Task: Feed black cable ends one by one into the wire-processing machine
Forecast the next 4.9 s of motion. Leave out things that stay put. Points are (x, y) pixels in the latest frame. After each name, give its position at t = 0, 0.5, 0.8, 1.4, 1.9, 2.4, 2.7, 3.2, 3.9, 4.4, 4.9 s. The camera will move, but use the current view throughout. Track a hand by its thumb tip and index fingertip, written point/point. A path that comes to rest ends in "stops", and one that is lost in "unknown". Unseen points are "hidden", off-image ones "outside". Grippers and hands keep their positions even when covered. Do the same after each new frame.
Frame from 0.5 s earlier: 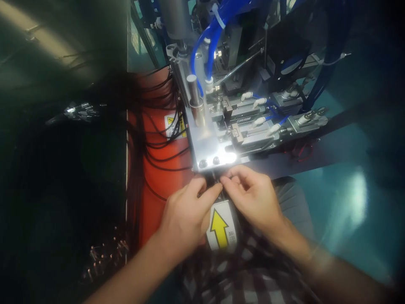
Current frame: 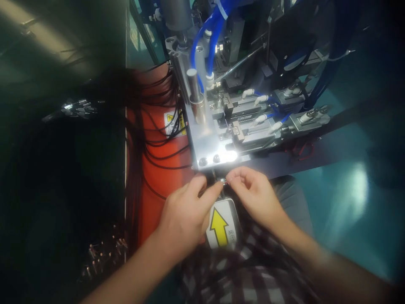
black cable with stripped wire ends: (155, 192) (155, 190) (154, 191) (155, 190) (155, 190) (154, 191) (151, 190) (149, 191) (146, 196) stops
left hand: (209, 196)/(219, 184) (207, 191)/(218, 186) (202, 192)/(215, 188) (201, 196)/(213, 187) (202, 193)/(213, 187) (200, 194)/(211, 187) (198, 193)/(206, 190) (168, 200)/(183, 196) (169, 209)/(185, 195) stops
right hand: (227, 177)/(229, 184) (227, 177)/(229, 185) (229, 177)/(229, 185) (227, 176)/(230, 185) (229, 175)/(234, 192) (229, 177)/(234, 190) (228, 177)/(235, 190) (229, 177)/(236, 191) (229, 177)/(233, 191) (233, 176)/(234, 189) (244, 187)/(248, 198)

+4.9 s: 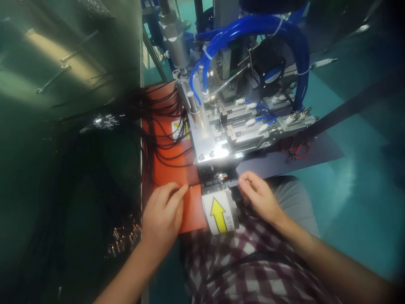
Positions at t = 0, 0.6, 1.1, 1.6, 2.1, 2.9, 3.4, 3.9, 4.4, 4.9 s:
black cable with stripped wire ends: (158, 185) (156, 185) (156, 184) (156, 184) (157, 179) (163, 165) (163, 167) (166, 166) stops
left hand: (177, 197)/(188, 188) (178, 196)/(185, 188) (178, 197)/(185, 189) (178, 197)/(186, 190) (175, 195)/(184, 182) (170, 184)/(179, 167) (158, 186)/(175, 159) (159, 185)/(175, 161) (127, 166)/(134, 156) (130, 186)/(128, 178)
right hand: (239, 180)/(243, 190) (225, 170)/(231, 182) (224, 170)/(231, 182) (259, 198)/(265, 209) (255, 212)/(262, 223) (221, 265)/(230, 268) (156, 281)/(158, 271) (145, 285)/(158, 280) (146, 286)/(161, 281) (169, 282)/(172, 271)

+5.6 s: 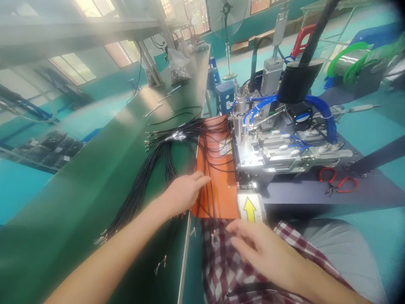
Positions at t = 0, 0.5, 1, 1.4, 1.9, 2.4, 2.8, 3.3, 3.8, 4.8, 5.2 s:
black cable with stripped wire ends: (207, 186) (206, 181) (202, 177) (209, 163) (215, 171) (214, 171) (215, 168) stops
left hand: (197, 186)/(212, 180) (206, 196)/(207, 202) (204, 204)/(201, 211) (219, 183)/(224, 184) (255, 186)/(259, 190) (253, 187)/(253, 191) (255, 183)/(255, 184) (255, 183)/(257, 183) (254, 186)/(256, 180) (256, 184)/(253, 187) (257, 189)/(253, 191)
right hand: (233, 238)/(228, 246) (241, 263)/(240, 271) (256, 267)/(243, 260) (259, 196)/(257, 200) (268, 187)/(264, 187) (263, 188)/(256, 184) (255, 183)/(257, 189) (255, 187)/(257, 193) (258, 187)/(262, 194) (254, 181)/(256, 186) (254, 183)/(256, 189)

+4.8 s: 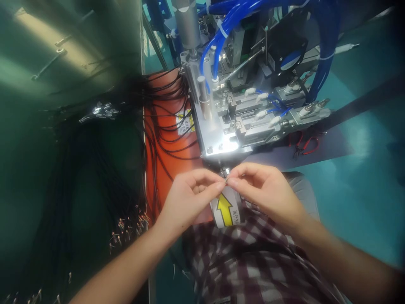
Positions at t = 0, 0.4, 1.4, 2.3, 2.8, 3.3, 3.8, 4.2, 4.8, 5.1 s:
left hand: (229, 185)/(226, 187) (231, 193)/(227, 195) (233, 181)/(227, 188) (226, 176)/(223, 183) (227, 180)/(225, 185) (227, 181)/(225, 186) (225, 179)/(224, 184) (226, 177)/(224, 184) (229, 182)/(226, 186) (229, 182)/(226, 188)
right hand: (227, 181)/(229, 186) (227, 184)/(230, 190) (233, 176)/(233, 180) (230, 178)/(232, 185) (226, 175)/(229, 183) (234, 175)/(234, 182) (235, 174)/(233, 179) (229, 180)/(232, 188) (233, 180)/(233, 184) (227, 180)/(230, 185)

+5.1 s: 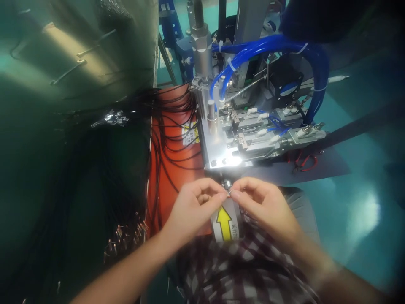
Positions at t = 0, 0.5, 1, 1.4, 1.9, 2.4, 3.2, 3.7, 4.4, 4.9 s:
right hand: (229, 194)/(231, 198) (230, 193)/(234, 200) (231, 191)/(231, 196) (233, 195)/(233, 197) (232, 196)/(236, 205) (240, 190)/(231, 188) (232, 193)/(232, 194) (232, 193)/(234, 200) (231, 191)/(229, 194) (231, 191)/(232, 197)

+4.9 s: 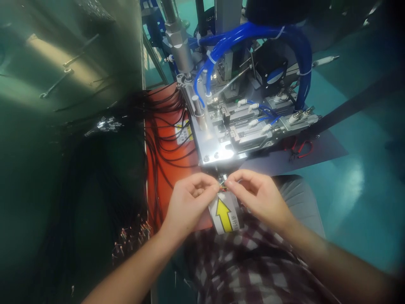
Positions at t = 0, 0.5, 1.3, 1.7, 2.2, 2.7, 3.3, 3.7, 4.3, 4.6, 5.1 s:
left hand: (220, 186)/(219, 193) (223, 190)/(221, 195) (224, 187)/(223, 192) (224, 188)/(223, 193) (223, 185)/(220, 190) (225, 187)/(223, 192) (224, 187)/(222, 191) (224, 187)/(222, 192) (218, 184)/(223, 184) (215, 183)/(223, 180) (213, 184)/(222, 179)
right hand: (226, 184)/(227, 190) (225, 180)/(224, 185) (224, 181)/(223, 186) (227, 180)/(227, 188) (226, 184)/(227, 191) (225, 180)/(223, 182) (225, 186)/(228, 193) (228, 181)/(226, 183) (228, 174)/(231, 181) stops

